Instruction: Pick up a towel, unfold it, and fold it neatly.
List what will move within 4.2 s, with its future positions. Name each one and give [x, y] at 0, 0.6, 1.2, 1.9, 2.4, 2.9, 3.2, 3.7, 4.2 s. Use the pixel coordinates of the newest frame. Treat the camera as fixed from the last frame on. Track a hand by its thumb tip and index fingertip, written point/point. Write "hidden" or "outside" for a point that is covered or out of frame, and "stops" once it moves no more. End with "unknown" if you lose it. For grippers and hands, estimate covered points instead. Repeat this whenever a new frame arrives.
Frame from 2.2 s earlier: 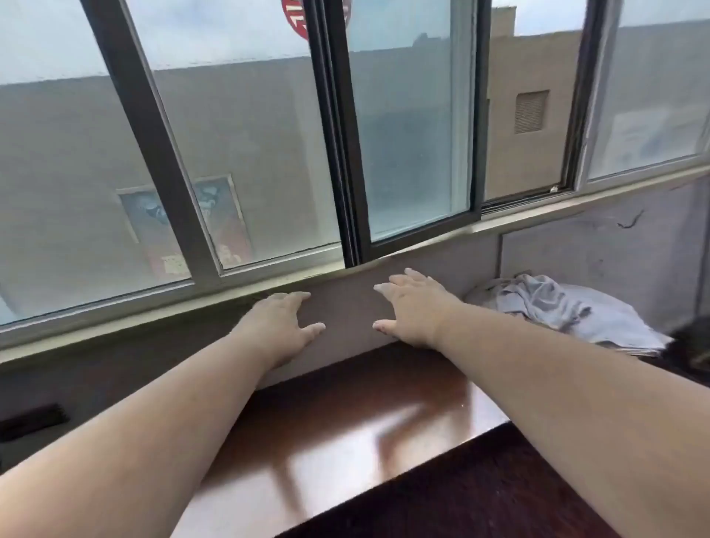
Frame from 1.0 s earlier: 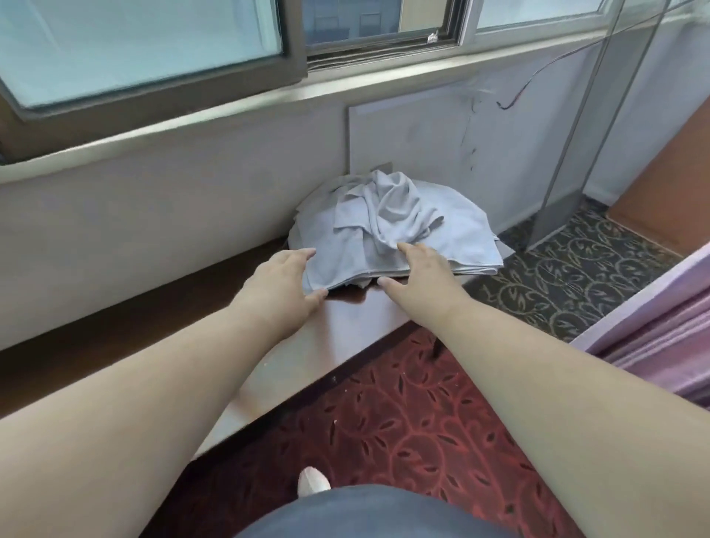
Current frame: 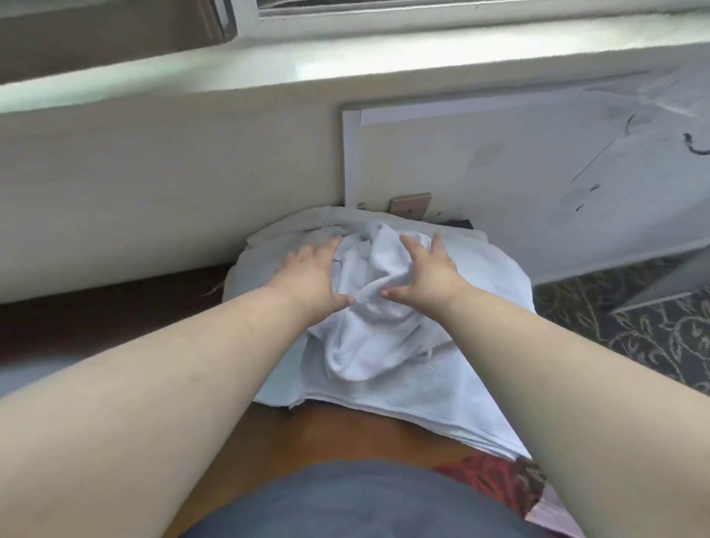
white towel: [373, 302] [335, 264] outside outside outside outside outside outside outside
left hand: [353, 297]/[334, 233] [325, 259]/[333, 236] outside outside outside outside outside outside outside
right hand: [381, 293]/[401, 236] [338, 270]/[318, 255] outside outside outside outside outside outside outside

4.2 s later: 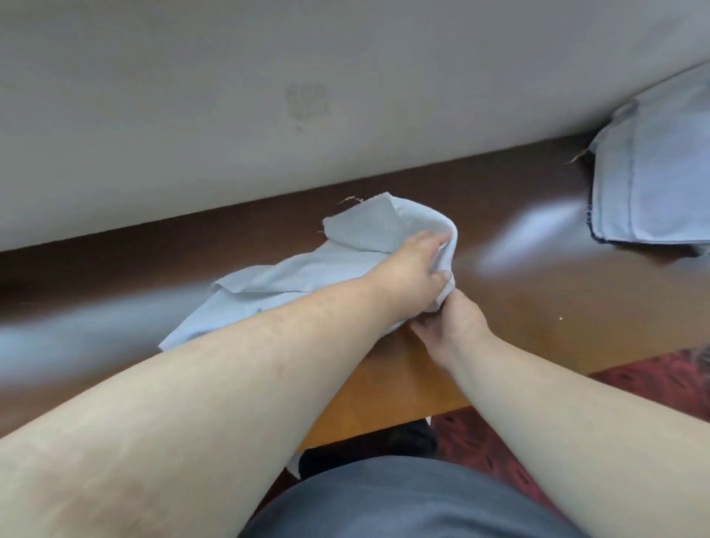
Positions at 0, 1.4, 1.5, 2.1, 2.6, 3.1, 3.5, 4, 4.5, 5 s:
white towel: [327, 272] [395, 285] [395, 280] [433, 286] [387, 258] [395, 245] [336, 314] [345, 318] [324, 311] [280, 336]
left hand: [445, 265]/[445, 229] [415, 245]/[421, 219] [416, 246]/[412, 214] [499, 234]/[481, 198] [459, 256]/[454, 233] [246, 344]/[224, 315] [213, 356]/[221, 337] [170, 362]/[154, 340] [212, 368]/[168, 356] [134, 398]/[124, 371]
right hand: [431, 288]/[416, 277] [490, 274]/[490, 267] [512, 272]/[505, 271] [563, 320]/[573, 309] [474, 286]/[475, 264] [256, 313]/[246, 296] [238, 287]/[226, 274] [231, 315]/[257, 301] [175, 241]/[180, 241] [184, 240]/[184, 231]

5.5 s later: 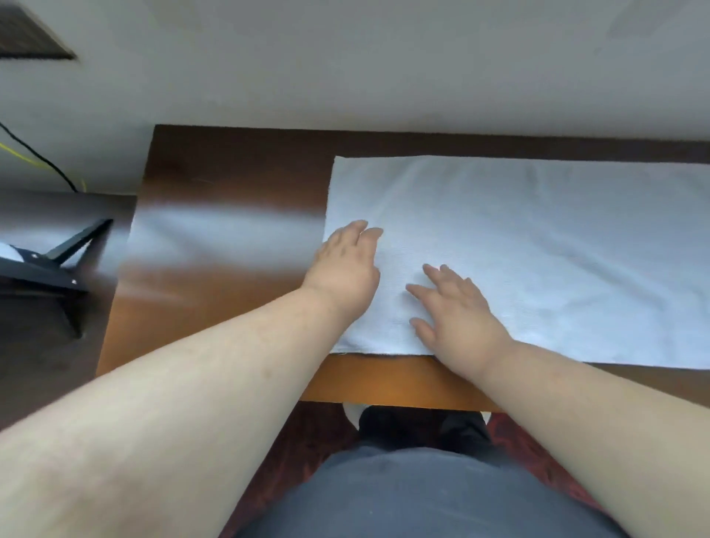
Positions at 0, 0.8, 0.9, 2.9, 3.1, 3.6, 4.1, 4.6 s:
white towel: [532, 257] [532, 257] [532, 257] [666, 195] [621, 204] [536, 260] [428, 247] [421, 246]
left hand: [366, 259]/[373, 223] [390, 217]/[381, 170] [389, 215]/[382, 168] outside outside [495, 154]/[515, 113] [326, 179]/[335, 135] [340, 211]/[340, 174]
right hand: [412, 319]/[408, 282] [357, 360]/[346, 305] [359, 352]/[347, 308] outside outside [520, 363]/[527, 357] [343, 326]/[354, 320] [383, 263]/[367, 255]

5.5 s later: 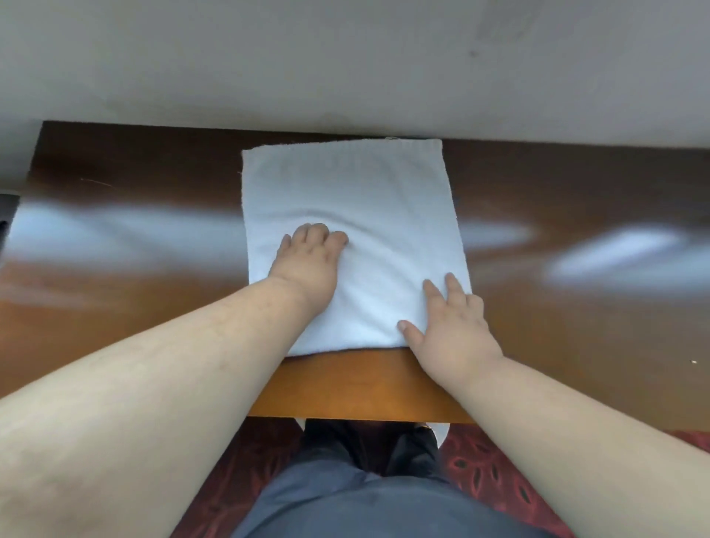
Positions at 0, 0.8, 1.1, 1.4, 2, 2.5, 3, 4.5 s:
white towel: [355, 244] [352, 257] [352, 257] [352, 257] [352, 257] [352, 258] [351, 271] [357, 224]
left hand: [317, 268]/[339, 233] [326, 286]/[318, 244] [346, 245]/[336, 202] [334, 288]/[335, 248] [294, 370]/[299, 315] [227, 361]/[228, 350] [217, 333]/[225, 332] [300, 277]/[309, 242]
right hand: [402, 318]/[427, 278] [369, 275]/[387, 235] [376, 237]/[395, 199] [378, 271]/[395, 233] [408, 369]/[429, 314] [467, 375]/[465, 366] [480, 341]/[474, 340] [400, 270]/[413, 232]

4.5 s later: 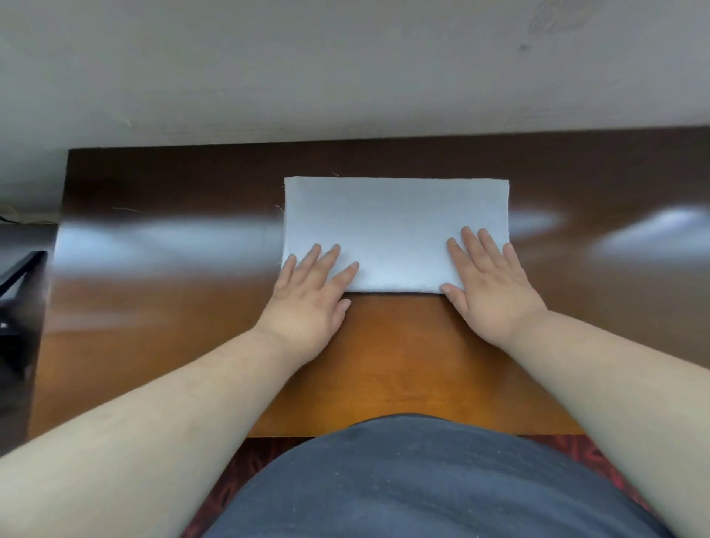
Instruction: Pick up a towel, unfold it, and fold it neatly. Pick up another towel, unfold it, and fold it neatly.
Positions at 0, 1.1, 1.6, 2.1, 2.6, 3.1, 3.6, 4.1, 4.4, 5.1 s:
white towel: [396, 234] [405, 238] [290, 230] [136, 193] [148, 201] [162, 192] [162, 192] [162, 192] hidden hidden
left hand: [344, 295]/[350, 258] [301, 232]/[293, 234] [172, 231]/[193, 196] [31, 208]/[48, 170] [56, 226]/[65, 191] [117, 232]/[120, 194] [183, 229]/[196, 182] outside outside outside
right hand: [446, 281]/[454, 239] [481, 229]/[489, 227] [395, 215]/[376, 186] [246, 191]/[249, 148] [263, 211]/[271, 173] [216, 230]/[234, 192] [327, 220]/[371, 174] unknown

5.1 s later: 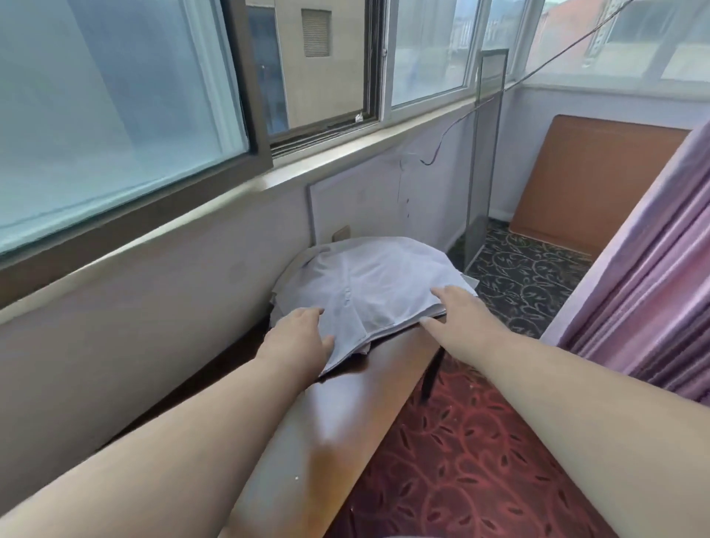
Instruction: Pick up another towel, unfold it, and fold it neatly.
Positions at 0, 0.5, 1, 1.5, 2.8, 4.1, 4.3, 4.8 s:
white towel: [372, 291] [372, 291] [372, 291] [369, 301] [367, 284] [63, 461] outside outside
left hand: [329, 333]/[318, 306] [332, 286]/[319, 271] [348, 268]/[335, 260] [334, 255]/[325, 255] [317, 247]/[312, 248] outside outside outside
right hand: [423, 317]/[434, 288] [385, 266]/[389, 248] [374, 250]/[368, 242] [359, 248]/[354, 246] [380, 221]/[377, 224] [122, 327]/[142, 314] [48, 361]/[84, 339] outside/[35, 391]

